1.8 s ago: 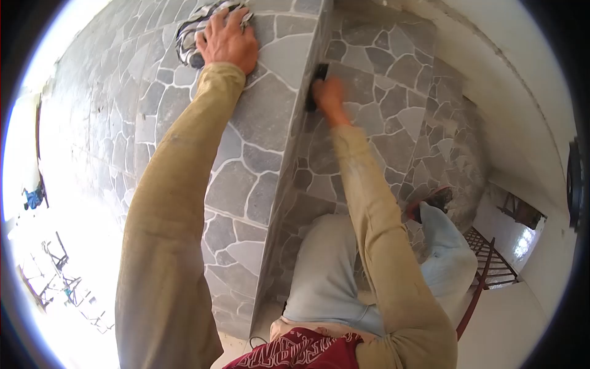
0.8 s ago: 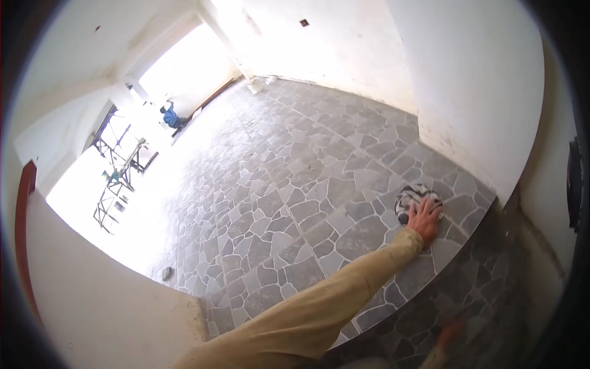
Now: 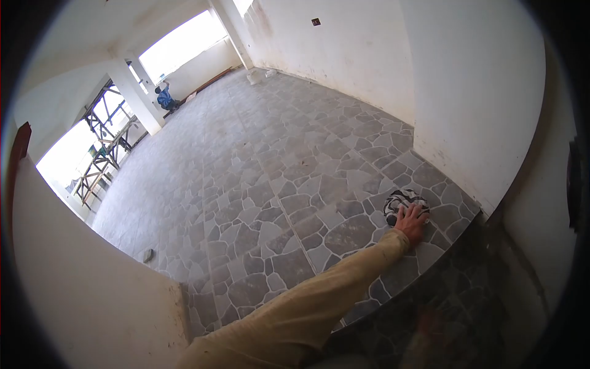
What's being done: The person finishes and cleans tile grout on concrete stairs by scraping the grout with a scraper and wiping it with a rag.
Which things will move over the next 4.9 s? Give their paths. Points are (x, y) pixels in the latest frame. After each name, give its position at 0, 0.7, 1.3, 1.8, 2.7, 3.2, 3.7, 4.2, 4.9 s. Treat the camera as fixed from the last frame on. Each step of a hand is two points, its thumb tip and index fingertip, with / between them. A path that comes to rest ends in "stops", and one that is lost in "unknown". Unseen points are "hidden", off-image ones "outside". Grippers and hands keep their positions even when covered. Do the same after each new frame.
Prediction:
black-and-white striped rag: (405, 206) (407, 207) (410, 205) (408, 209) (423, 201) (425, 199) stops
flat metal scraper: hidden (418, 349) (459, 334) (450, 314) (428, 274) (438, 264) (448, 255) (462, 239) (472, 230)
left hand: (420, 229)/(427, 214) (423, 228)/(429, 215) (423, 227)/(430, 213) (423, 222)/(427, 212) (430, 213)/(437, 204) stops
right hand: (423, 307)/(431, 304) (423, 349)/(425, 344) (463, 335)/(463, 328) outside (421, 286)/(431, 276) (430, 274)/(444, 262) (441, 262)/(454, 253) (455, 249)/(467, 236) (466, 238)/(473, 229)

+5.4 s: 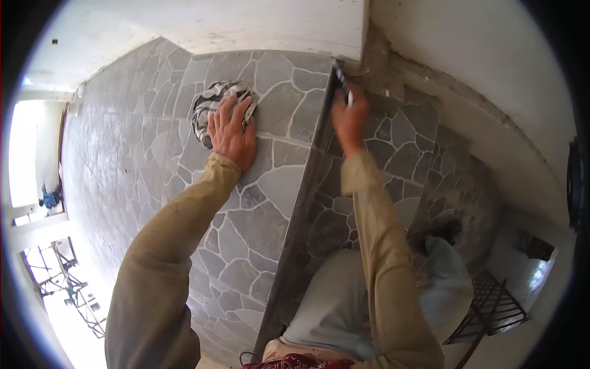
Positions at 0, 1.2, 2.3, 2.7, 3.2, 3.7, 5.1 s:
black-and-white striped rag: (221, 111) (214, 112) (214, 113) (212, 115) stops
flat metal scraper: (342, 81) (335, 94) (320, 84) (304, 18) (306, 54) (309, 58) (309, 60)
right hand: (338, 90)/(339, 81) (335, 108)/(334, 86) (330, 95)/(323, 81) (325, 30)/(325, 30) (323, 52)/(321, 51) (321, 60)/(318, 55) (321, 67)/(319, 63)

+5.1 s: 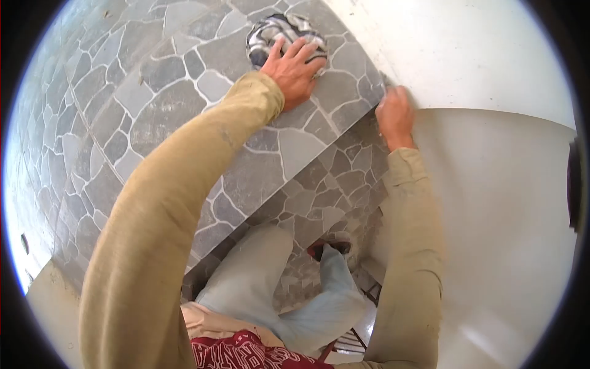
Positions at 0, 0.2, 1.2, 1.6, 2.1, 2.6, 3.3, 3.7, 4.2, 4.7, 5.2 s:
black-and-white striped rag: (285, 43) (285, 42) (285, 43) (284, 42) (284, 42) (285, 41) (308, 50) (309, 43) (305, 42) (316, 44) (312, 46)
flat metal scraper: (385, 85) (396, 96) (394, 86) (384, 79) (390, 84) (391, 84) (397, 91) (396, 78) (389, 78) (378, 76) (390, 90)
right hand: (388, 97)/(388, 93) (395, 109)/(395, 105) (388, 96)/(392, 86) (389, 98)/(389, 87) (393, 97)/(397, 91) (387, 100)/(390, 96) (400, 87)/(393, 89) (399, 73)/(391, 67) (391, 70)/(381, 66) (382, 72)/(373, 67) (398, 91)/(386, 84)

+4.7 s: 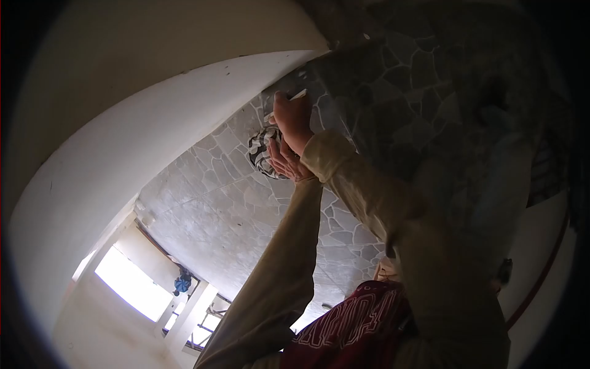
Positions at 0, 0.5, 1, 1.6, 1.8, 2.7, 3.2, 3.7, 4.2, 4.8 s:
black-and-white striped rag: (268, 152) (270, 151) (266, 154) (265, 154) (265, 154) (273, 159) (234, 163) (349, 94) (427, 66) (243, 135)
flat metal scraper: (285, 96) (297, 86) (254, 109) (257, 104) (261, 106) (362, 109) (487, 153) (475, 146) (473, 147) (478, 148)
left hand: (301, 144)/(274, 144) (304, 142)/(280, 139) (304, 147)/(277, 143) (304, 140)/(279, 136) (303, 143)/(279, 139) (297, 148)/(279, 140) (250, 142)/(234, 141) (358, 116)/(349, 106) (413, 85)/(403, 65) (255, 123)/(241, 121)
right hand: (279, 93)/(277, 104) (297, 78)/(292, 89) (269, 98)/(274, 83) (271, 84)/(274, 87) (275, 89)/(280, 87) (384, 103)/(377, 88) (489, 154)/(487, 141) (475, 148)/(477, 140) (472, 151)/(475, 146) (479, 154)/(484, 149)

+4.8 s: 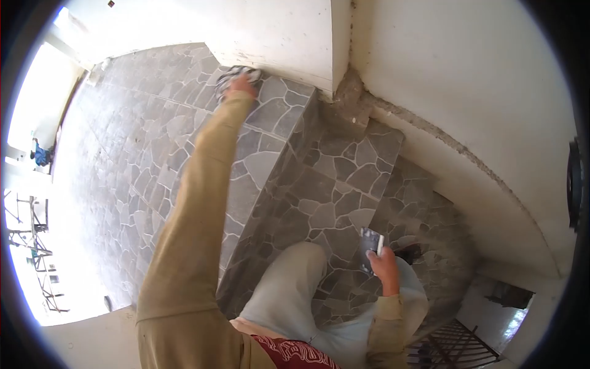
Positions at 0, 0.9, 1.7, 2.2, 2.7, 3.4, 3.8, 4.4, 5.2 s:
black-and-white striped rag: (237, 81) (163, 173) (162, 173) (163, 172) (163, 172) (163, 171) (162, 171) (163, 171) (391, 213)
flat metal scraper: (371, 249) (222, 256) (257, 144) (229, 179) (303, 116) (288, 118) (278, 130) (276, 121) (385, 259)
left hand: (251, 85)/(247, 76) (173, 183)/(172, 163) (173, 186)/(172, 164) (174, 185)/(172, 163) (173, 183)/(172, 163) (173, 182)/(172, 163) (173, 182)/(172, 163) (174, 182)/(171, 162) (362, 199)/(373, 182)
right hand: (368, 252)/(375, 255) (222, 260)/(217, 249) (251, 165)/(256, 159) (243, 169)/(246, 163) (299, 118)/(303, 106) (285, 115)/(283, 98) (279, 118)/(278, 102) (274, 118)/(274, 104) (388, 255)/(398, 249)

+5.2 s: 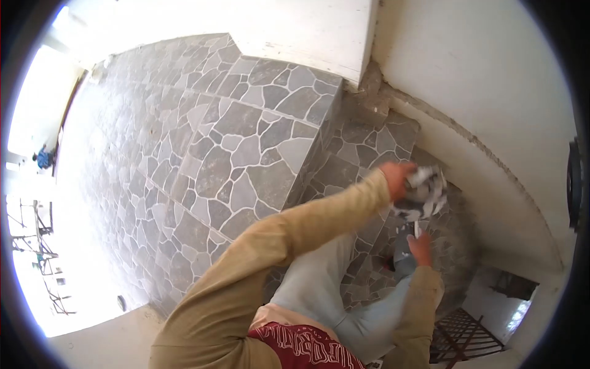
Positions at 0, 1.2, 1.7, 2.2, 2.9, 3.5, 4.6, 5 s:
black-and-white striped rag: (420, 193) (284, 199) (159, 263) (298, 133) (329, 94) (329, 84) stops
flat metal scraper: (407, 241) (411, 222) (411, 221) (414, 223) (345, 179) (315, 149) (320, 151) (323, 148)
left hand: (395, 181)/(403, 166) (273, 233)/(296, 219) (154, 272)/(153, 263) (309, 147)/(314, 126) (333, 105)/(340, 91) (330, 91)/(338, 81) stops
right hand: (411, 237)/(419, 231) (415, 218)/(418, 215) (414, 217)/(417, 214) (418, 220)/(417, 221) (342, 187)/(344, 182) (314, 164)/(329, 143) (316, 160)/(328, 141) (317, 156)/(330, 138)

